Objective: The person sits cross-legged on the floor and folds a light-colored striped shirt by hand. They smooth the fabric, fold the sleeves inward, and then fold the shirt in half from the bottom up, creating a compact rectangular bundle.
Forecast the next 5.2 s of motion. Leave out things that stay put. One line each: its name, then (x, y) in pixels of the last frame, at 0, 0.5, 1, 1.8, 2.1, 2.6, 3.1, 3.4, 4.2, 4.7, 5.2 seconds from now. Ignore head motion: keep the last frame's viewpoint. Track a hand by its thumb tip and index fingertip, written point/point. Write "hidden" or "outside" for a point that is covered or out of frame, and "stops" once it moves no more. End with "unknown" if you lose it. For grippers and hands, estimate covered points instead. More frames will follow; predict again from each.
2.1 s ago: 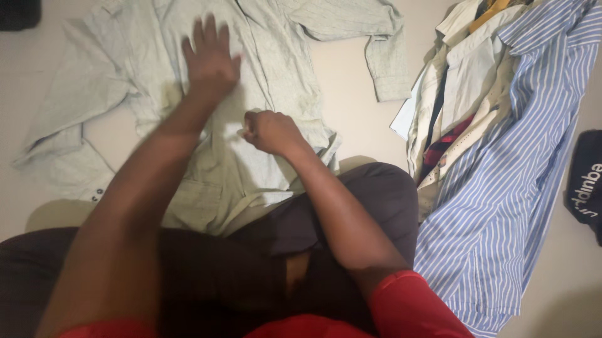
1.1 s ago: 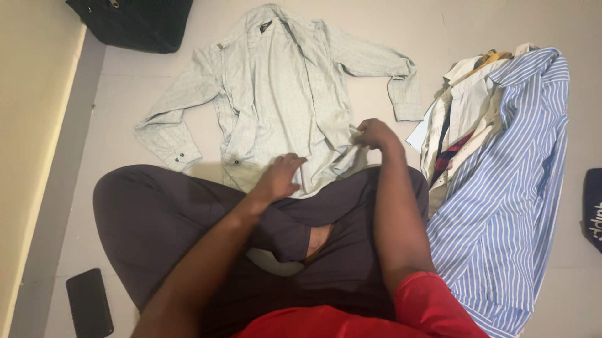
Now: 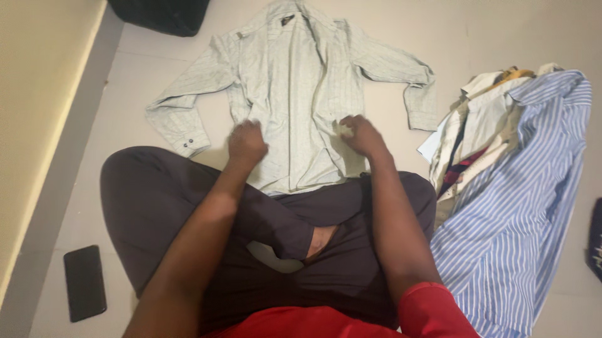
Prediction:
light green striped long-sleeve shirt: (297, 99) (289, 96) (293, 103) (296, 101) (292, 103) (292, 98) (294, 101) (293, 101) (291, 103) (291, 109) (293, 108)
left hand: (266, 143)/(257, 130) (245, 120)/(239, 118) (274, 176)/(262, 146) (276, 179)/(264, 144) (274, 178)/(263, 146) (250, 137)/(255, 131) (265, 169)/(264, 165) (264, 156)/(256, 140) (268, 159)/(267, 130) (273, 157)/(269, 132) (275, 168)/(271, 135)
right hand: (341, 136)/(341, 122) (342, 147)/(345, 134) (367, 114)/(387, 99) (385, 98)/(375, 84) (327, 156)/(333, 154) (335, 147)/(335, 148) (328, 149)/(334, 149) (334, 131)/(336, 125) (329, 139)/(337, 117) (344, 103)/(371, 69) outside

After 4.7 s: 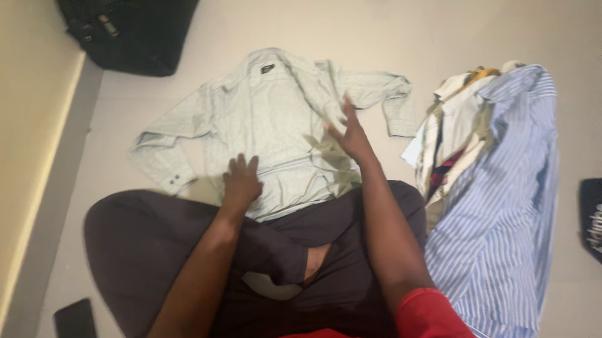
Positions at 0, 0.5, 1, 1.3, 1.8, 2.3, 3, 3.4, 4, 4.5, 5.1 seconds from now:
light green striped long-sleeve shirt: (273, 133) (276, 132) (274, 137) (271, 134) (273, 143) (273, 142) (275, 126) (274, 112) (268, 108) (270, 107) (276, 106)
left hand: (261, 183)/(254, 158) (265, 194)/(257, 160) (265, 183)/(254, 154) (271, 186)/(258, 151) (262, 182)/(254, 169) (266, 166)/(255, 141) (308, 97)/(303, 77) (297, 69)/(289, 51) unknown
right hand: (323, 124)/(345, 88) (589, 199)/outside (322, 136)/(325, 121) (312, 166)/(310, 138) (312, 169)/(317, 162) (331, 126)/(336, 115) (321, 115)/(329, 104) (330, 110)/(335, 111) (338, 130)/(344, 123) (335, 130)/(341, 126) (344, 147)/(348, 145)

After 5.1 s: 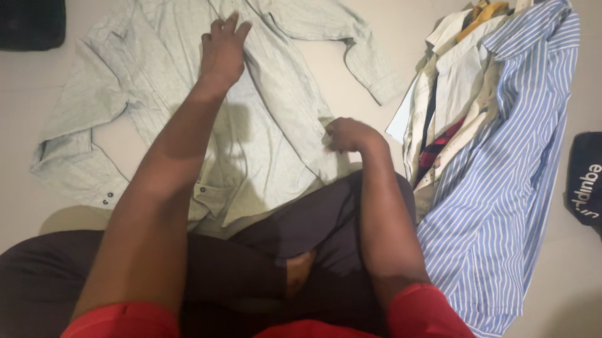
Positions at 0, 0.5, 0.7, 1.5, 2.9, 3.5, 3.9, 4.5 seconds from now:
light green striped long-sleeve shirt: (230, 101) (231, 108) (232, 117) (230, 118) (209, 126) (210, 115) (218, 121) (221, 123)
left hand: (233, 55)/(245, 33) (268, 175)/(265, 158) (302, 209)/(302, 204) (301, 211)/(306, 203) (188, 196)/(193, 191) (184, 188)/(179, 180) (222, 200)/(198, 162) (214, 183)/(197, 164)
right hand: (328, 146)/(333, 139) (341, 137)/(342, 131) (351, 142)/(354, 142) (352, 132)/(355, 129) (233, 221)/(236, 211) (240, 226)/(235, 208) (256, 193)/(249, 156) (261, 174)/(262, 147)

